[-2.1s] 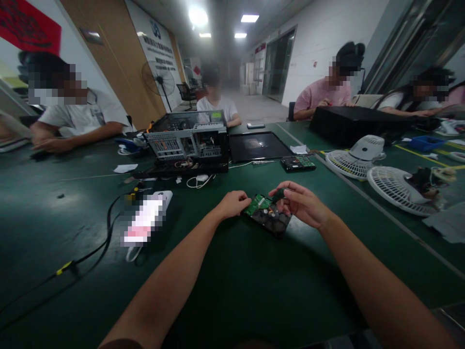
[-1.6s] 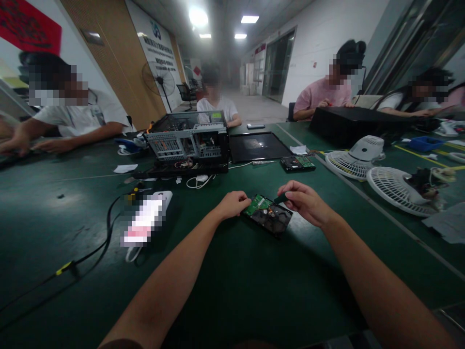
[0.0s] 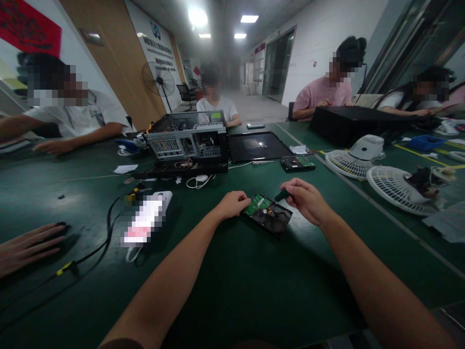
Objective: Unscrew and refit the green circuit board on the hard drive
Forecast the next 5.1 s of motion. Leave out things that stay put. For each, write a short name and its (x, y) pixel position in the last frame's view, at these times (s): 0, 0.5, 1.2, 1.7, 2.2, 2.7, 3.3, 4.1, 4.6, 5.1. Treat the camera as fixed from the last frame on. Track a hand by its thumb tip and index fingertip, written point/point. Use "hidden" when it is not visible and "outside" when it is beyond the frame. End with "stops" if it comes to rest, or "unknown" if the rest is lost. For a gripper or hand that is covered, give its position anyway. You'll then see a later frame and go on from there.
right hand: (285, 187)/(287, 189) (285, 188)/(278, 190) (286, 184)/(280, 183) (284, 189)/(281, 189) (288, 183)/(281, 187) (288, 185)/(281, 185) (286, 186)/(281, 188) (285, 186)/(277, 188) (289, 183)/(285, 184) (288, 183)/(279, 187)

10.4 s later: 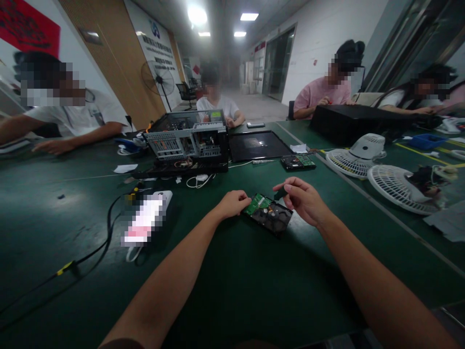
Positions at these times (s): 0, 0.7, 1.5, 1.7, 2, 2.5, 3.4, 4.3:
right hand: (284, 186)/(285, 186) (286, 182)/(283, 182) (290, 179)/(281, 176) (287, 182)/(280, 178) (290, 179)/(282, 182) (288, 183)/(280, 180) (288, 180)/(280, 180) (283, 183)/(283, 186)

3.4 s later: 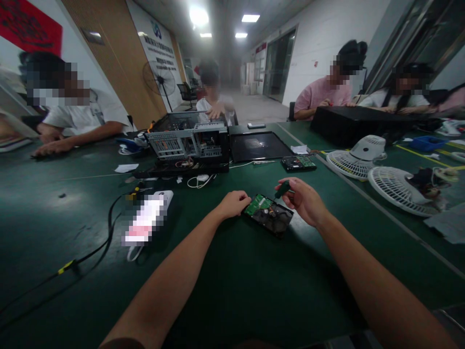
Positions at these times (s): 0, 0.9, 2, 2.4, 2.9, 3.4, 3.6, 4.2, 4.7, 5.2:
dark green-handled screwdriver: (280, 191) (280, 193) (261, 183) (236, 184) (241, 189) (244, 197) (241, 197) (240, 196) (239, 199) (240, 201)
black hard drive: (270, 215) (270, 215) (270, 215) (263, 213) (271, 191) (266, 195) (269, 192) (277, 184) (336, 179) (330, 177)
green circuit board: (258, 205) (258, 205) (258, 205) (256, 204) (267, 182) (261, 183) (261, 178) (269, 173) (327, 170) (321, 169)
left hand: (251, 199)/(249, 204) (251, 199)/(248, 204) (268, 190)/(269, 185) (243, 177)/(244, 173) (253, 180)/(251, 187) (258, 186)/(253, 195) (255, 182)/(250, 190) (254, 183)/(252, 188) (252, 191)/(254, 191) (252, 193)/(254, 189)
right hand: (289, 181)/(281, 181) (284, 184)/(283, 187) (273, 193)/(273, 189) (264, 236)/(265, 197) (269, 204)/(283, 178) (274, 190)/(279, 180) (293, 178)/(278, 184) (290, 180)/(272, 179) (350, 171)/(328, 175) (339, 169)/(326, 173)

